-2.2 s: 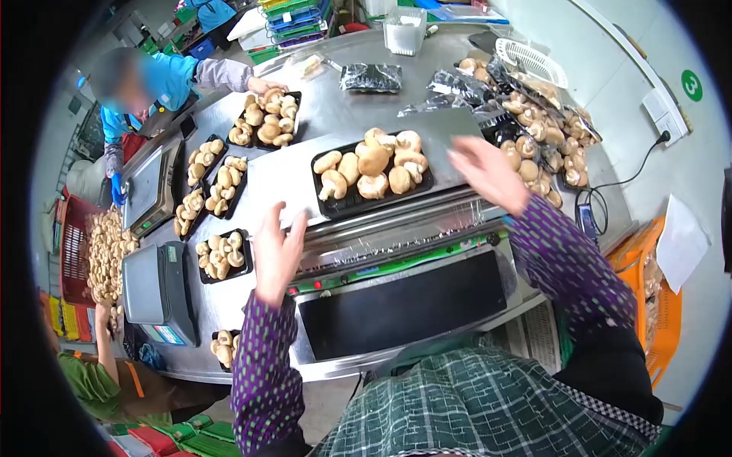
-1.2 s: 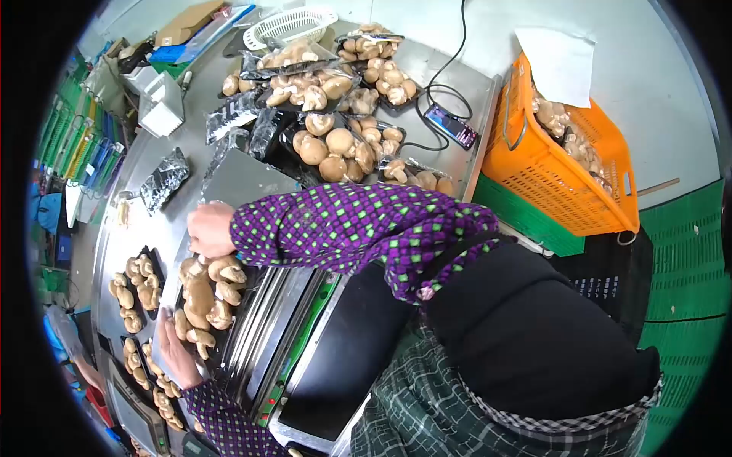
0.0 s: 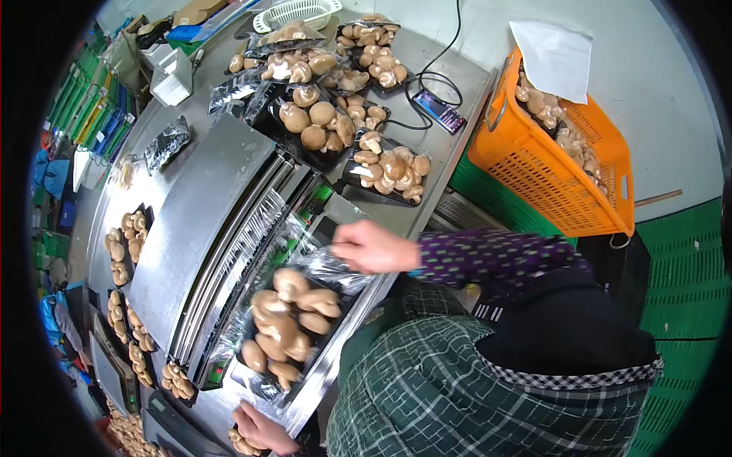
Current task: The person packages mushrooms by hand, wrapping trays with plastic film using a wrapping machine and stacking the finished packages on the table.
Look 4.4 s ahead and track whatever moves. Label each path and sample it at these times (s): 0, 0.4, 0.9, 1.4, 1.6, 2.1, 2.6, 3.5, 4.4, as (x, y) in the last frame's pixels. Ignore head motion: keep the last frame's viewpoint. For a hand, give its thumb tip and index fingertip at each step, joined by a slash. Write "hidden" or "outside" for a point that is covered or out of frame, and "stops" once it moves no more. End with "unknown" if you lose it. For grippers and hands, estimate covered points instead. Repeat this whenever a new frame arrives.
black tray of mushrooms: (288, 328) (347, 351) (398, 385) (348, 133) (339, 135) (331, 128) stops
black tray of mushrooms: (244, 441) (244, 441) (244, 441) (244, 441) (244, 441) (251, 426) (251, 432) (165, 252) (177, 242)
left hand: (245, 405)/(255, 412) (338, 388)/(337, 388) (381, 363)/(390, 337) (263, 315)/(277, 306) (240, 348)/(253, 341) (222, 444)/(225, 445) (229, 444)/(231, 441) (134, 268)/(141, 264) (150, 236)/(154, 229)
right hand: (335, 251)/(344, 260) (360, 338)/(353, 337) (377, 303)/(369, 303) (391, 106)/(386, 121) (370, 115)/(378, 132) (207, 395)/(202, 387) (236, 429)/(236, 410) (154, 218)/(167, 206) (165, 233)/(170, 211)

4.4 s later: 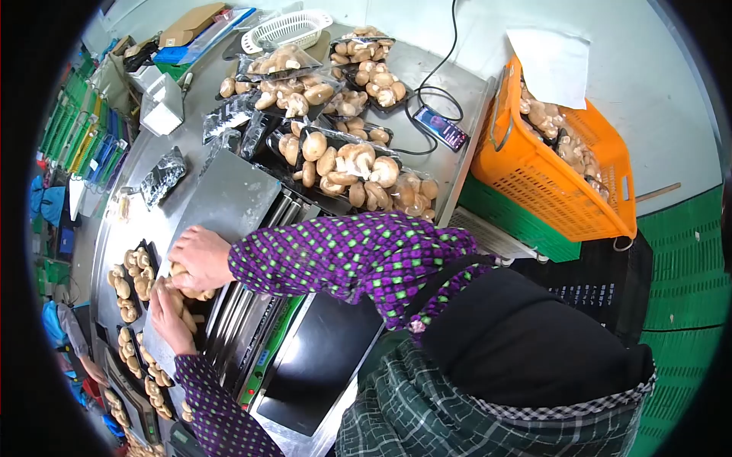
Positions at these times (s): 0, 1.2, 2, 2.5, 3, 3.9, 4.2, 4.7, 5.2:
black tray of mushrooms: (189, 291) (189, 288) (189, 288) (187, 302) (315, 367) (379, 378) (404, 431) (309, 175) (259, 123)
left hand: (160, 288)/(162, 278) (218, 378)/(218, 404) (100, 351)/(98, 322) (151, 331)/(156, 321) (265, 400)/(278, 402) (358, 399)/(360, 390) (410, 416)/(410, 386) (285, 367)/(316, 337) outside
right hand: (176, 286)/(177, 260) (285, 250)/(314, 227) (139, 178)/(137, 198) (175, 257)/(176, 242) (322, 328)/(316, 307) (382, 372)/(383, 379) (374, 402)/(375, 416) (349, 130)/(348, 136) (215, 183)/(215, 160)

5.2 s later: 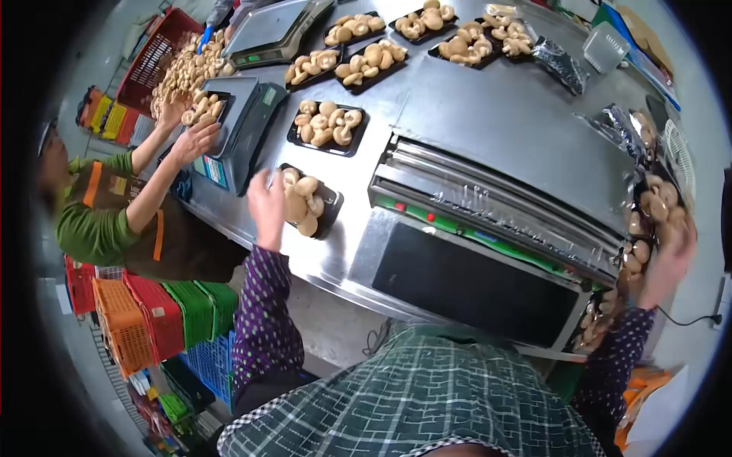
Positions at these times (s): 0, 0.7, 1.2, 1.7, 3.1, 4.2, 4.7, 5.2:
black tray of mushrooms: (307, 201) (300, 200) (458, 136) (558, 158) (528, 193) hidden (511, 378) (609, 340)
left hand: (279, 173)/(273, 168) (263, 190)/(269, 188) (388, 110)/(392, 112) (512, 127)/(498, 108) (480, 141)/(474, 132) unknown
right hand: (663, 218)/(668, 208) (313, 204)/(333, 190) (538, 138)/(530, 138) (616, 188)/(611, 181) (627, 225)/(634, 226) unknown

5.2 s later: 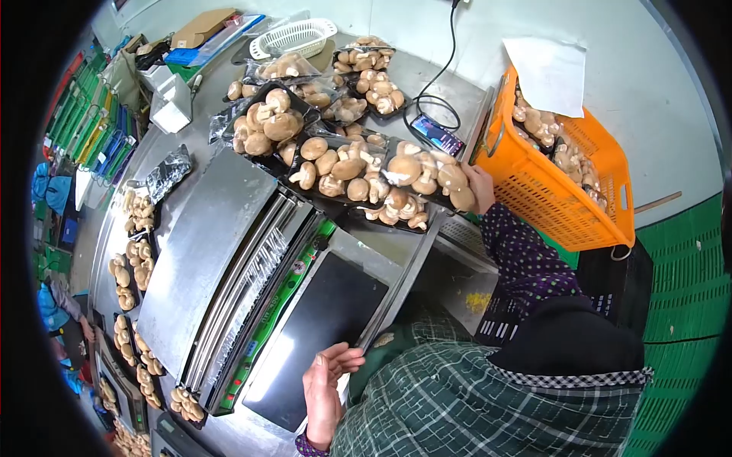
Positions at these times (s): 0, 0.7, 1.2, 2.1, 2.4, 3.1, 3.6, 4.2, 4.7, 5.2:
black tray of mushrooms: (188, 404) (188, 404) (188, 404) (191, 401) (179, 417) (183, 277) (178, 277) (190, 271) (249, 393) (284, 355)
left hand: (317, 356)/(345, 347) (330, 343)/(333, 329) (308, 355)/(308, 342) (175, 414)/(174, 413) (165, 429)/(167, 428) (156, 301)/(155, 298) (202, 367)/(211, 382) (152, 286)/(152, 276) (225, 420)/(223, 415) (238, 404)/(245, 402)
right hand: (465, 163)/(462, 173) (432, 142)/(441, 151) (425, 120)/(430, 122) (178, 397)/(179, 377) (163, 403)/(164, 385) (170, 241)/(184, 222) (262, 263)/(280, 259) (183, 231)/(187, 229) (253, 358)/(252, 339) (320, 283)/(329, 290)

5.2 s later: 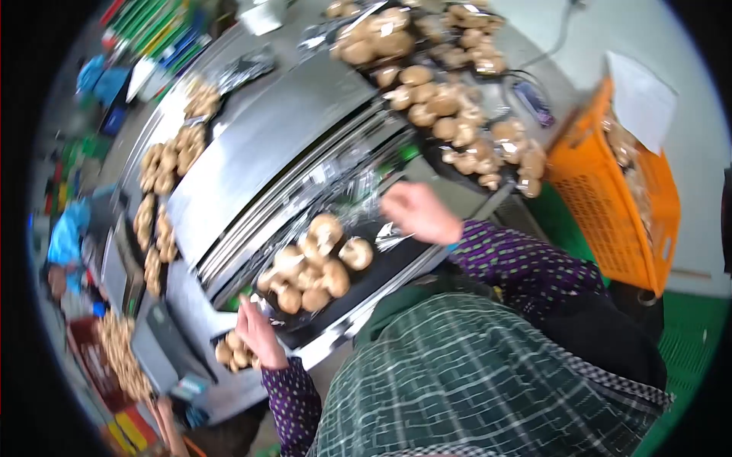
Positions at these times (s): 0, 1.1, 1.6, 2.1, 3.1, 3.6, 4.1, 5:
black tray of mushrooms: (315, 268) (467, 224) (511, 127) (511, 116) stops
black tray of mushrooms: (236, 351) (236, 351) (237, 349) (244, 348) (244, 166) (241, 161) stops
single brown mushroom: hidden hidden hidden hidden hidden hidden (200, 119) (192, 142)
left hand: (245, 307)/(253, 307) (371, 269)/(386, 243) (209, 356)/(208, 355) (224, 367)/(224, 361) (203, 193)/(212, 203) (196, 189)/(199, 205) (191, 190)/(175, 187) (186, 188)/(174, 187)
right hand: (389, 200)/(394, 212) (497, 193)/(488, 180) (493, 154)/(497, 178) (234, 347)/(242, 327) (232, 160)/(267, 134) (248, 139)/(274, 116) (229, 107)/(223, 96) (197, 133)/(177, 138)

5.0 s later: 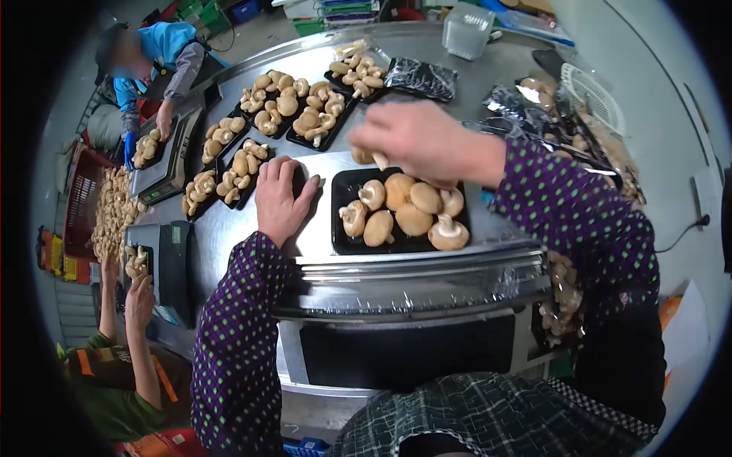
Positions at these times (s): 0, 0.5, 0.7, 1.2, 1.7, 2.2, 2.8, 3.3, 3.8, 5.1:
black tray of mushrooms: (400, 210) (400, 212) (404, 211) (403, 208) (403, 208) (409, 288) (406, 338) (414, 406) (452, 402) hidden
black tray of mushrooms: (146, 149) (146, 149) (146, 149) (146, 149) (146, 149) (146, 149) (146, 149) (146, 149) (146, 149) (259, 231)
single brown mushroom: (367, 152) (391, 202) (390, 206) (390, 206) hidden hidden hidden hidden hidden hidden
left hand: (313, 178)/(297, 165) (359, 199)/(335, 172) (351, 201)/(330, 178) (324, 291)/(307, 304) (332, 146)/(333, 154) (324, 277)/(334, 290) (295, 331)/(308, 349) (430, 411)/(423, 404) (474, 402)/(482, 398) (241, 265)/(243, 264)
right hand: (384, 151)/(357, 137) (417, 210)/(411, 188) (442, 185)/(445, 165) (503, 278)/(514, 287) (462, 137)/(457, 143) (495, 264)/(495, 260) (495, 336)/(489, 347) (444, 436)/(423, 413) (514, 405)/(510, 388) (238, 188)/(253, 183)

